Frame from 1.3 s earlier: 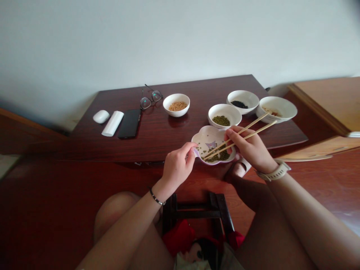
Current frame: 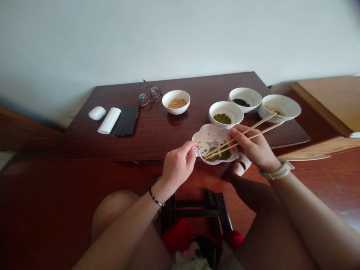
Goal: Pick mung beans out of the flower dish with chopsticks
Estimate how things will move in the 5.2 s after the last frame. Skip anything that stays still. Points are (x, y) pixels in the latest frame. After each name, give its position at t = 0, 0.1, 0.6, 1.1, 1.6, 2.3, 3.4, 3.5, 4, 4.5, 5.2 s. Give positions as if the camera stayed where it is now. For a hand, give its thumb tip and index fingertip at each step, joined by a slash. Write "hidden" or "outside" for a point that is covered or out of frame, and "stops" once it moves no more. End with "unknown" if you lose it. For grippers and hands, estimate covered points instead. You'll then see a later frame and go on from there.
right hand: (230, 130)/(229, 142) (230, 130)/(229, 142) (230, 130)/(230, 143) (230, 130)/(229, 142) (230, 130)/(229, 143) (233, 131)/(232, 143) (232, 130)/(231, 142) (232, 130)/(232, 142) (235, 129)/(232, 141) (236, 131)/(232, 142) (244, 128)/(231, 142)

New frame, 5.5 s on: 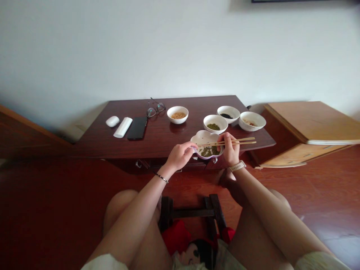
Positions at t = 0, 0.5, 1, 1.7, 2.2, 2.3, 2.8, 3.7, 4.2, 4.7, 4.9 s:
wooden chopsticks: (226, 143) (223, 137) (225, 138) (233, 137) (229, 134) (230, 134) (228, 134) (227, 135) stops
right hand: (227, 133)/(220, 143) (222, 128)/(218, 139) (221, 128)/(217, 139) (230, 124)/(225, 135) (228, 122)/(224, 134) (229, 122)/(225, 134) (225, 124)/(222, 136) (222, 127)/(220, 138) (219, 128)/(217, 139) stops

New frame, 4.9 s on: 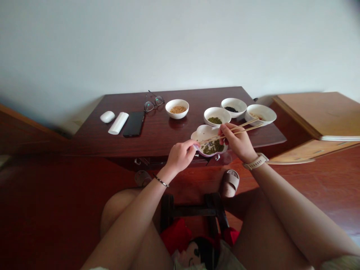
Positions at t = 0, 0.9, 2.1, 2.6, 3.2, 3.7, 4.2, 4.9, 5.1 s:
left hand: (193, 146)/(200, 147) (194, 146)/(200, 147) (193, 148)/(200, 148) (193, 149)/(199, 148) (192, 150)/(199, 149) stops
right hand: (221, 125)/(219, 136) (220, 125)/(218, 136) (218, 124)/(217, 136) (217, 125)/(217, 136) (216, 125)/(216, 136) (215, 125)/(216, 136) stops

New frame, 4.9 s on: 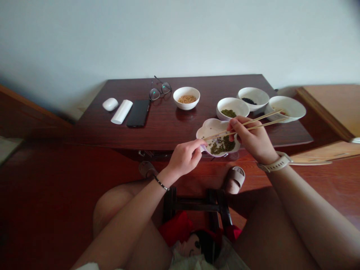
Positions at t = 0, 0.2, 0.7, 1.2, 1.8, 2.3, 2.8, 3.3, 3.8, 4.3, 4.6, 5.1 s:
left hand: (199, 148)/(208, 147) (199, 149)/(208, 147) (197, 154)/(206, 151) (196, 152)/(206, 149) (197, 151)/(205, 149) (198, 150)/(206, 147) (200, 146)/(207, 145) (201, 144)/(207, 145) stops
right hand: (230, 119)/(229, 132) (230, 119)/(229, 132) (226, 125)/(225, 136) (224, 122)/(224, 132) (224, 121)/(224, 131) (226, 120)/(225, 131) (250, 113)/(241, 127) (246, 115)/(239, 128) (242, 116)/(237, 124) (245, 114)/(242, 124) (248, 109)/(244, 123) (242, 112)/(239, 124)

